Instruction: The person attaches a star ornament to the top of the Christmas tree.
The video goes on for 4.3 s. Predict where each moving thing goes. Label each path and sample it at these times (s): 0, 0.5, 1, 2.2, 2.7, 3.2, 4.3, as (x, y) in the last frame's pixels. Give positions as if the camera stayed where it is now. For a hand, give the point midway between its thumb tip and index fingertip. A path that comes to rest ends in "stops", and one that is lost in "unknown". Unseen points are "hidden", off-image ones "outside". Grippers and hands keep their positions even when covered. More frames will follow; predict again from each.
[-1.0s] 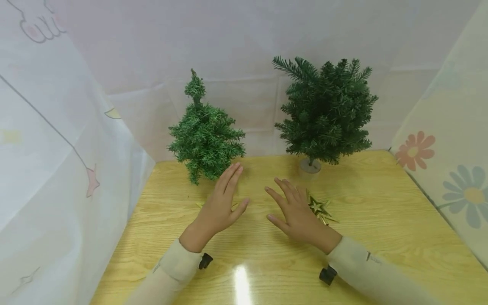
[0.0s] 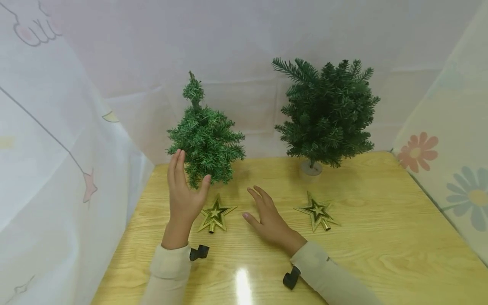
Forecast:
right hand: (241, 202) (231, 203) (225, 206) (217, 216) (218, 216) (220, 217) (224, 215)

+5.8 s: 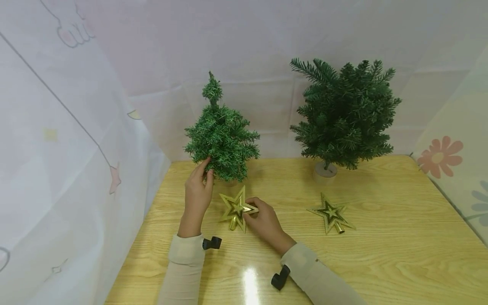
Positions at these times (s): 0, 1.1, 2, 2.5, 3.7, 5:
gold star tree topper: (237, 209) (239, 207) (240, 206) (240, 205) (246, 195) (248, 189)
right hand: (237, 208) (240, 206) (239, 206) (239, 204) (246, 195) (250, 190)

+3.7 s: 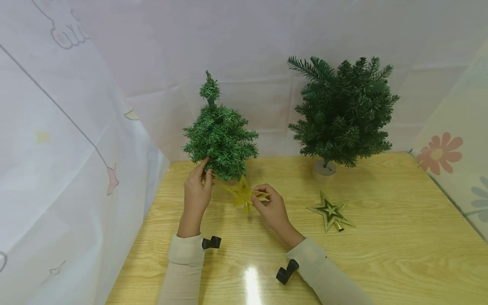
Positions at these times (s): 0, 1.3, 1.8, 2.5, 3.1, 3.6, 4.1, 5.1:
gold star tree topper: (245, 194) (246, 188) (248, 186) (253, 182) (255, 181) (253, 179) (255, 176) (253, 170)
right hand: (245, 194) (248, 189) (250, 188) (256, 184) (256, 183) (257, 182) (258, 179) (257, 173)

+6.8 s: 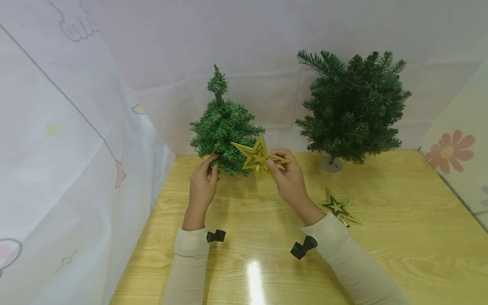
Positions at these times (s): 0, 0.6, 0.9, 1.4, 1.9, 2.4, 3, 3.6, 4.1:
gold star tree topper: (258, 157) (258, 152) (258, 151) (255, 148) (254, 143) (252, 141) (250, 138) (248, 132) (248, 123)
right hand: (262, 159) (261, 155) (261, 153) (259, 148) (257, 145) (255, 142) (254, 138) (252, 133) (252, 124)

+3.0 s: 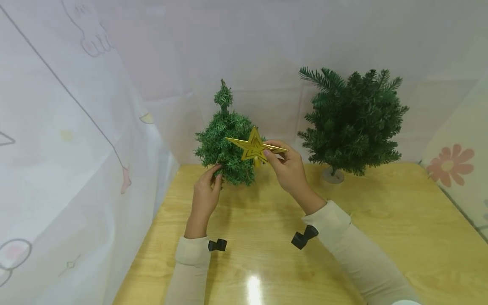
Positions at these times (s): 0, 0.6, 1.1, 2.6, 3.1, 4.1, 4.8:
gold star tree topper: (254, 147) (253, 141) (253, 133) (248, 121) (245, 115) (240, 107) (236, 98)
right hand: (258, 147) (257, 142) (256, 134) (251, 121) (248, 116) (243, 107) (239, 98)

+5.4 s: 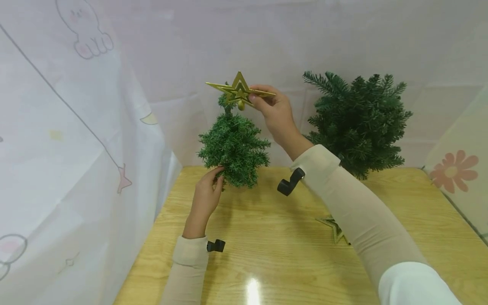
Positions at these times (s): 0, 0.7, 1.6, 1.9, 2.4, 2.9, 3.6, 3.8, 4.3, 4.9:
gold star tree topper: (239, 92) (237, 85) (236, 74) (234, 70) (231, 66) (231, 64) (228, 65) stops
right hand: (242, 93) (241, 85) (243, 75) (241, 72) (238, 68) (237, 66) (233, 65) (233, 64) stops

